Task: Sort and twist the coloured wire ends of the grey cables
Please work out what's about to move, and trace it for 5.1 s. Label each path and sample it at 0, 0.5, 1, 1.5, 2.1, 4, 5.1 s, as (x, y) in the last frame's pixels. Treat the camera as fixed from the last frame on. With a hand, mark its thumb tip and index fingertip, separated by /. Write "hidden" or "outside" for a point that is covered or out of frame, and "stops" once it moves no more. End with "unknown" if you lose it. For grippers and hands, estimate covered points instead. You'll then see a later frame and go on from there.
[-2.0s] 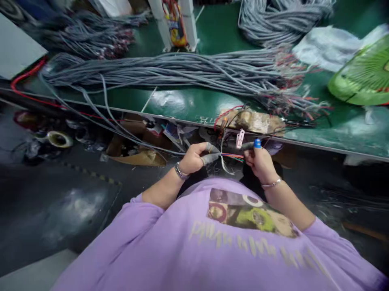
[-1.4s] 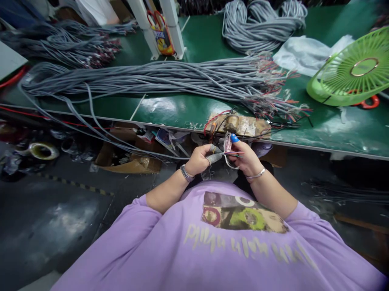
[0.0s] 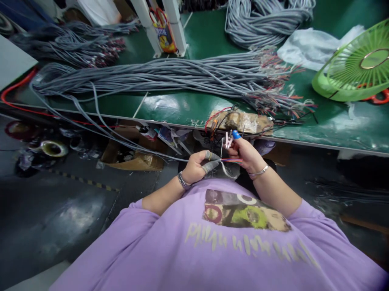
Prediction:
grey cable with coloured wire ends: (163, 155) (168, 152) (168, 153) (161, 157) (159, 157) (168, 149) (167, 153)
left hand: (220, 163)/(218, 161) (226, 155)/(223, 153) (225, 158)/(223, 158) (209, 166)/(210, 166) (211, 162)/(211, 159) (222, 164)/(220, 165) (221, 157)/(220, 157)
right hand: (234, 128)/(229, 143) (236, 124)/(225, 141) (240, 126)/(225, 143) (235, 143)/(230, 158) (227, 165)/(230, 168) unknown

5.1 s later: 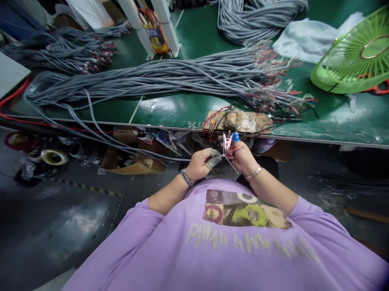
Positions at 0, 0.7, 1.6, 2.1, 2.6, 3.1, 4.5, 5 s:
grey cable with coloured wire ends: (165, 158) (165, 160) (133, 127) hidden hidden hidden hidden hidden
grey cable with coloured wire ends: hidden hidden hidden hidden (147, 125) (149, 132) (157, 141) (159, 138)
left hand: (221, 159)/(220, 159) (219, 178)/(217, 177) (210, 106)/(215, 99) (223, 93)/(225, 91) (213, 138)/(211, 144) (199, 146)/(203, 151) (213, 158)/(213, 150) (216, 153)/(213, 150)
right hand: (232, 130)/(228, 145) (240, 129)/(228, 144) (272, 110)/(262, 116) (266, 114)/(260, 116) (263, 116)/(259, 115) (229, 153)/(230, 134) (211, 154)/(220, 144) (218, 155)/(227, 145)

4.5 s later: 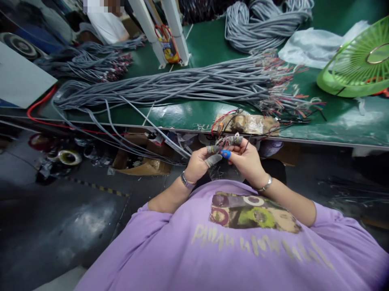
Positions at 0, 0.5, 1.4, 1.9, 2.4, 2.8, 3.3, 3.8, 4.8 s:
grey cable with coloured wire ends: (170, 141) (172, 137) (171, 140) (173, 139) (170, 138) (163, 133) (174, 140) (171, 139) (166, 141)
left hand: (222, 158)/(221, 150) (225, 153)/(222, 150) (222, 146)/(220, 145) (232, 150)/(226, 140) (215, 135)/(215, 135) (182, 126)/(187, 129) (231, 161)/(229, 152) (216, 144)/(213, 145) (210, 143)/(210, 146)
right hand: (220, 153)/(228, 144) (227, 154)/(234, 145) (229, 151)/(236, 143) (228, 154)/(235, 143) (231, 151)/(234, 142) (237, 147)/(241, 141) (236, 148)/(241, 142) (232, 154)/(233, 146) (227, 154)/(227, 152)

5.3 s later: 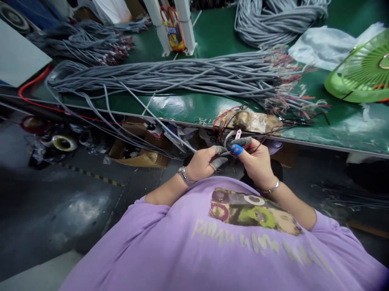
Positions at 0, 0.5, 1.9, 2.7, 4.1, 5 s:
left hand: (225, 162)/(223, 155) (214, 147)/(210, 147) (228, 158)/(227, 158) (228, 163)/(228, 159) (226, 167)/(224, 166) (232, 150)/(229, 151)
right hand: (231, 147)/(234, 144) (218, 164)/(216, 161) (267, 166)/(257, 164) (254, 147)/(254, 154) (248, 145)/(253, 151) (243, 128)/(234, 141)

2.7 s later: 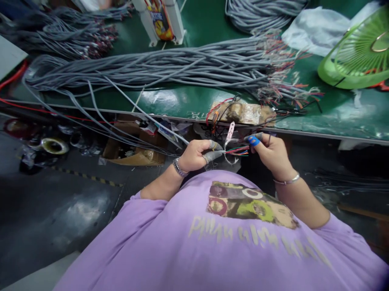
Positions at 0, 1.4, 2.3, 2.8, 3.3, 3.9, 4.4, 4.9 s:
grey cable with coloured wire ends: (165, 127) (167, 123) (168, 125) (171, 127) (169, 125) (162, 133) stops
left hand: (222, 156)/(223, 153) (221, 161)/(219, 160) (225, 144)/(224, 145) (227, 146)/(224, 147) (217, 165)/(216, 164) (218, 159)/(211, 155) (213, 165)/(214, 168) (218, 158)/(221, 153)
right hand: (248, 139)/(248, 146) (242, 138)/(248, 143) (237, 120)/(228, 134) (239, 117)/(229, 133) (241, 128)/(230, 142) (215, 165)/(217, 152) (218, 162)/(218, 161) (252, 133)/(248, 142)

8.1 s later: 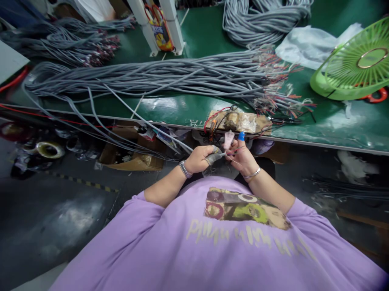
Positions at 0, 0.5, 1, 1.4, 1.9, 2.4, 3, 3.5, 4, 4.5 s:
grey cable with coloured wire ends: (168, 136) (164, 142) (130, 122) hidden hidden hidden hidden hidden hidden hidden
grey cable with coloured wire ends: hidden hidden hidden hidden (122, 121) (152, 155) (160, 154) (162, 153) stops
left hand: (220, 156)/(219, 158) (209, 172)/(209, 172) (191, 111)/(193, 105) (193, 98)/(190, 94) (237, 117)/(232, 115) (209, 173)/(203, 176) (223, 167)/(215, 165) (221, 165)/(214, 164) (225, 159)/(218, 157) (220, 157)/(215, 155)
right hand: (240, 128)/(228, 143) (240, 132)/(235, 147) (235, 144)/(233, 149) (230, 150)/(234, 153) (228, 152)/(231, 158) (221, 164)/(220, 162) (220, 164)/(222, 157) (220, 160)/(224, 154) (222, 162)/(228, 153) (222, 159)/(225, 155)

